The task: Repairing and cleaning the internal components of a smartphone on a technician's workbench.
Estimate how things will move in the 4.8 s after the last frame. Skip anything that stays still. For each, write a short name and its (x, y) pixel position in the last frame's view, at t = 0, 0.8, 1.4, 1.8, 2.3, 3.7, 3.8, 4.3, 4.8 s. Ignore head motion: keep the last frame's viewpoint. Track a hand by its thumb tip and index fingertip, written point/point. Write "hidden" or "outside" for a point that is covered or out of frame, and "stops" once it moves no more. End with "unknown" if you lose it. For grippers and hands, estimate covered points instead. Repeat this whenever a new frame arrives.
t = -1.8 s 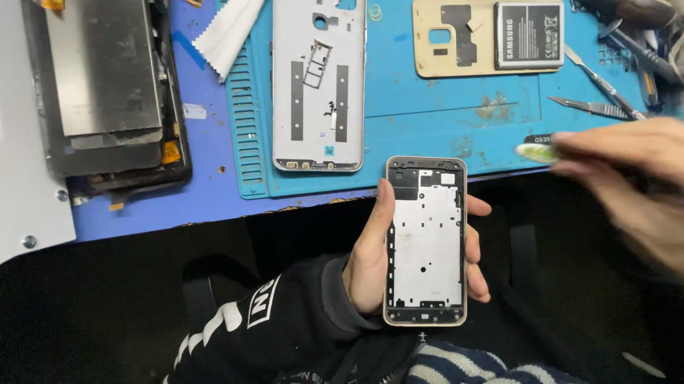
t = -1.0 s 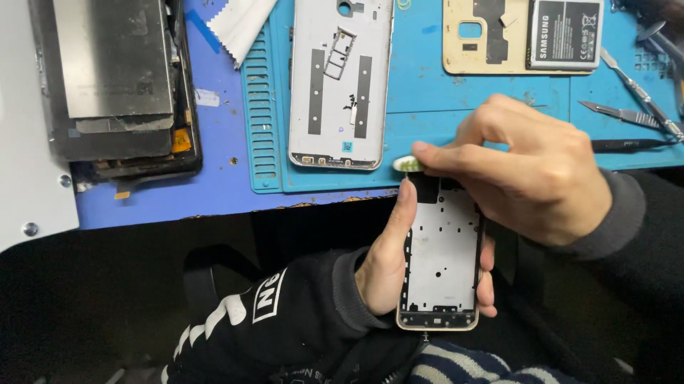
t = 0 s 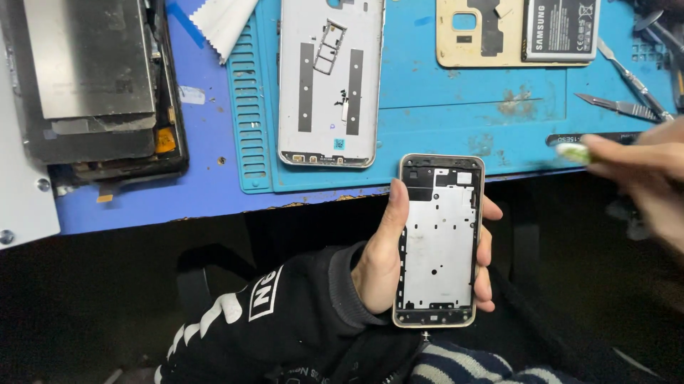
gold-edged phone chassis: (438, 241) (442, 230) (435, 232) (427, 228) (421, 216) (445, 155) (439, 155) (450, 168) (452, 186)
green and white toothbrush: (586, 156) (459, 168) (533, 165) (527, 193) (526, 99) (474, 237) (526, 98) (506, 81) (447, 160)
left hand: (386, 177)/(481, 228) (382, 171)/(473, 244) (376, 172)/(478, 214) (368, 160)/(464, 242) (377, 147)/(460, 198) (400, 71)/(470, 136) (385, 72)/(493, 120) (406, 78)/(505, 133) (376, 75)/(490, 169)
right hand: (595, 170)/(578, 157) (497, 185)/(463, 156) (571, 186)/(540, 161) (554, 192)/(548, 165) (521, 151)/(508, 138) (512, 191)/(490, 183) (533, 122)/(512, 119) (540, 129)/(503, 119) (489, 124)/(472, 119)

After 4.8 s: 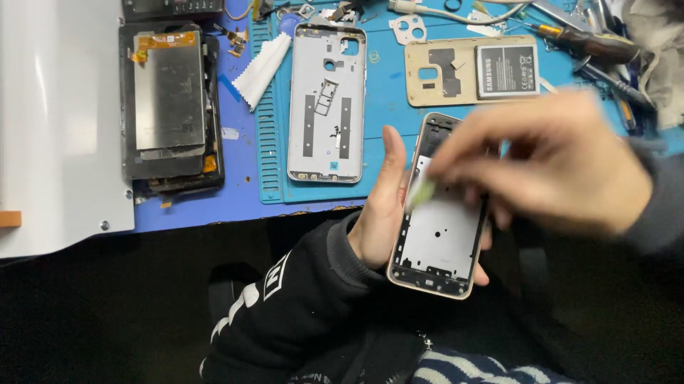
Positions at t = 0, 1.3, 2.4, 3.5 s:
gold-edged phone chassis: (441, 213) (442, 215) (443, 203) (358, 140)
green and white toothbrush: (427, 189) (429, 210) (457, 99) (424, 239)
left hand: (376, 132)/(473, 199) (409, 139)/(483, 190) (408, 129)/(483, 176) (275, 171)/(345, 76)
right hand: (456, 161)/(441, 157) (459, 177)/(434, 167) (490, 134)/(458, 122) (470, 194)/(460, 189)

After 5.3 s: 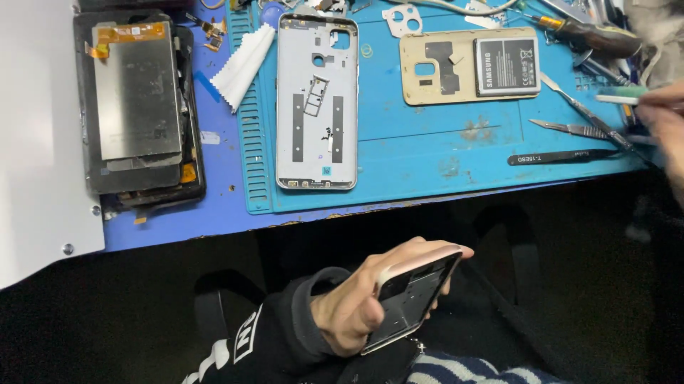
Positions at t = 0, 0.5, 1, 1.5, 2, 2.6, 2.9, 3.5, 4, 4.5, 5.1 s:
gold-edged phone chassis: (411, 299) (422, 276) (456, 185) (494, 159) (506, 162) (453, 133) stops
black tweezers: (564, 157) (564, 157) (564, 157) (564, 157) (559, 154) (552, 151) (548, 150) (586, 119) (574, 89) (601, 100) (601, 100)
brown-handled screwdriver: (598, 37) (598, 37) (598, 37) (598, 37) (598, 37) (598, 37) (598, 37) (598, 37) (598, 37) (584, 20) hidden
left hand: (351, 305)/(451, 242) (446, 289)/(466, 227) (485, 229)/(490, 169) (463, 210)/(448, 145) (464, 272)/(479, 266) (426, 277)/(443, 278) (433, 273)/(451, 273) (432, 264)/(448, 263) (429, 263)/(448, 264) (426, 265)/(445, 265) (426, 261)/(442, 261)
right hand: (640, 116)/(633, 110) (552, 199)/(558, 165) (507, 201)/(490, 199) (525, 195)/(520, 192) (581, 130)/(554, 139) (535, 115)/(534, 99) (587, 159)/(577, 126) (623, 141)/(632, 97) (616, 128)/(606, 75) (579, 25)/outside outside

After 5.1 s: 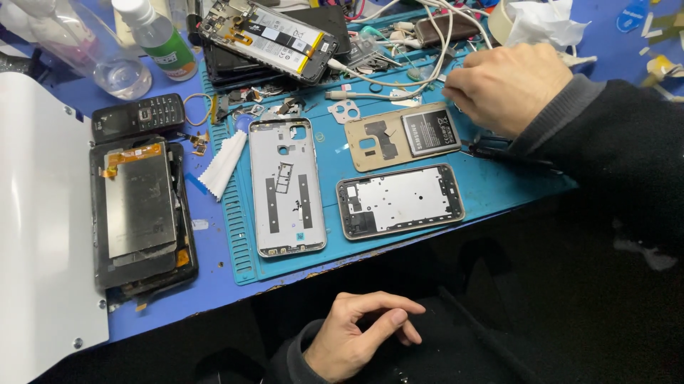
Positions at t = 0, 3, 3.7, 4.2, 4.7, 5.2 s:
slim dark precision screwdriver: (492, 139) (492, 139) (500, 161) (492, 100) (483, 82) (493, 95)
left hand: (403, 313)/(420, 311) (372, 288)/(378, 278) (385, 304)/(394, 292) stops
right hand: (449, 95)/(466, 88) (573, 37)/(584, 14) (515, 166)/(508, 145) (501, 119)/(505, 109) (483, 98)/(490, 76) (521, 152)/(520, 131)

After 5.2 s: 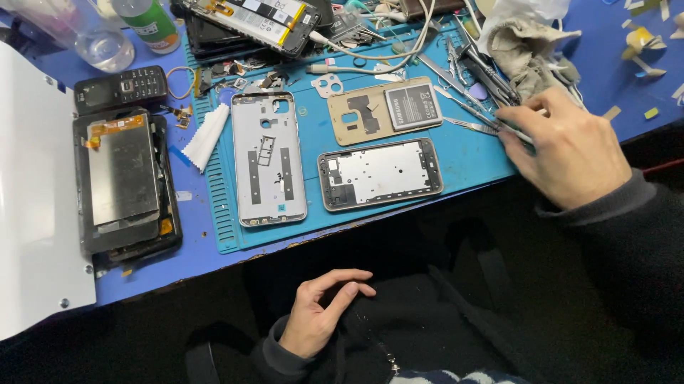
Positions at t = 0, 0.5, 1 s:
right hand: (504, 139)/(505, 116) (480, 133)/(497, 127) (477, 108)/(496, 100)

